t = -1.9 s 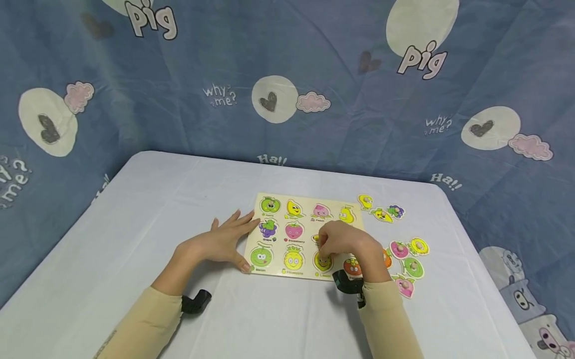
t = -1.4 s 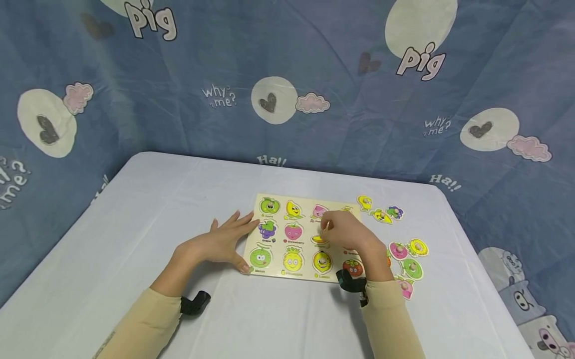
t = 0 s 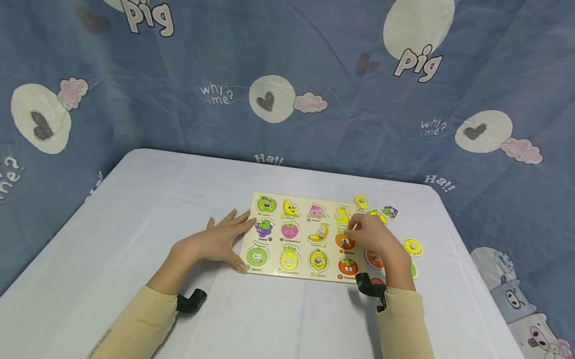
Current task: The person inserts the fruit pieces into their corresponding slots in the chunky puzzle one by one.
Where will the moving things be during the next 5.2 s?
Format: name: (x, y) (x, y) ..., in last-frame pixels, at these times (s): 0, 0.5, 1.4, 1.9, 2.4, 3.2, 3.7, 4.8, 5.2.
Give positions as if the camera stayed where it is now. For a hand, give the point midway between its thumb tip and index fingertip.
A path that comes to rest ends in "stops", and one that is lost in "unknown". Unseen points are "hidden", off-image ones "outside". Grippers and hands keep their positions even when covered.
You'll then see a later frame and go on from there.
orange fruit puzzle piece: (375, 258) (375, 258) (375, 258) (377, 256) (377, 256) (372, 245) (361, 241) (345, 239) (345, 239)
right hand: (338, 232) (348, 238) (364, 254) (366, 256) (367, 255) (362, 244) (353, 241) (336, 236) (334, 237)

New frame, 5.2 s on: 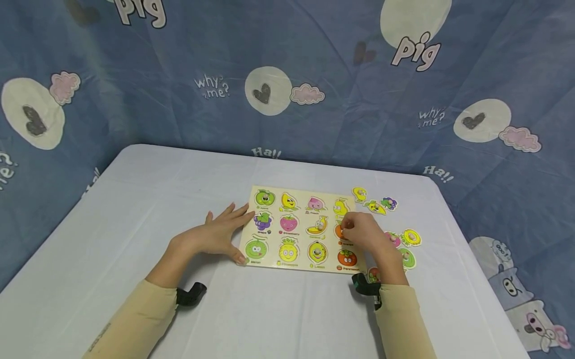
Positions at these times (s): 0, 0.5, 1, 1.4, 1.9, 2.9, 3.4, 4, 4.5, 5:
right hand: (333, 230) (332, 230) (332, 231) (333, 231) (346, 227) (375, 231) (378, 236) stops

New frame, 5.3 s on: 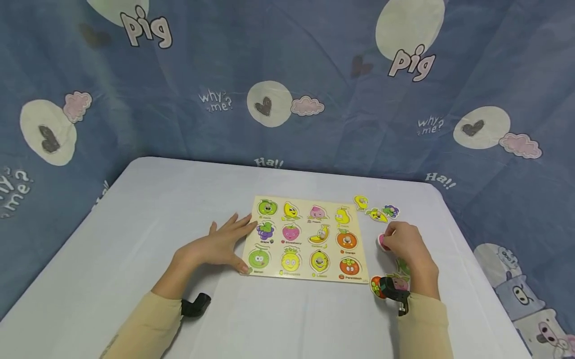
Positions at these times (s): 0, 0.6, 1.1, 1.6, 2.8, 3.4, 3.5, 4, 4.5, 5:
pink strawberry puzzle piece: (385, 241) (369, 234) (342, 232) (318, 233) (291, 234) stops
right hand: (375, 242) (356, 232) (330, 232) (308, 233) (280, 232) (277, 232) (277, 233) (280, 230) (296, 229) (315, 230)

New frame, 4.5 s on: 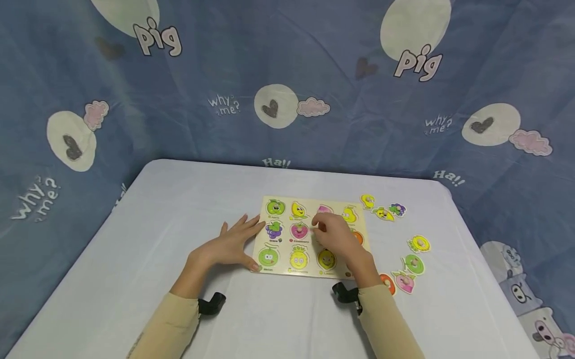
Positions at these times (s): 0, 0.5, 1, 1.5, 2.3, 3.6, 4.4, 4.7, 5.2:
right hand: (303, 228) (322, 228) (338, 229) (357, 234) (379, 242) (400, 256) (403, 261) (402, 259) (397, 257)

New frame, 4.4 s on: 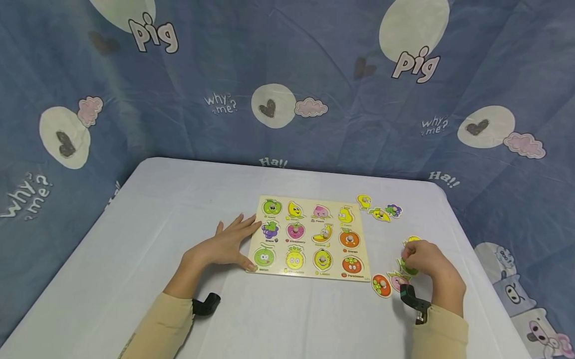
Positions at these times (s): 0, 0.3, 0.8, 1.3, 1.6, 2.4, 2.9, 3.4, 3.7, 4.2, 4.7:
green melon puzzle piece: (410, 265) (408, 264) (403, 260) (396, 256) (389, 255) (373, 254) (363, 253) (351, 252) (345, 251) (338, 249) (331, 249)
right hand: (399, 262) (397, 260) (393, 257) (387, 255) (378, 252) (361, 251) (352, 251) (343, 249) (335, 248) (327, 248) (320, 248)

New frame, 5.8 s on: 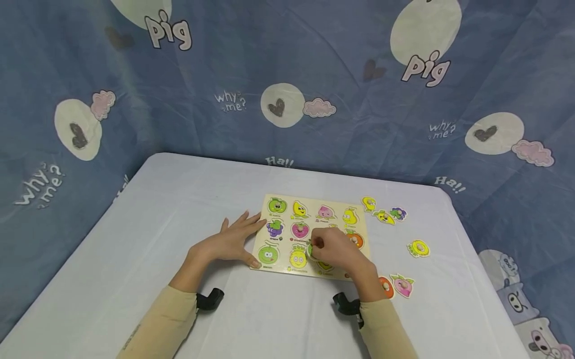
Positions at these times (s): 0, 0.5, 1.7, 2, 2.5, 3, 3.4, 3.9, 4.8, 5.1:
green melon puzzle piece: (316, 250) (304, 252) (283, 255) (278, 256) (270, 256) stops
right hand: (306, 249) (295, 250) (272, 254) (267, 255) (262, 252) (259, 251) (257, 252) (259, 250) (283, 243) (294, 239)

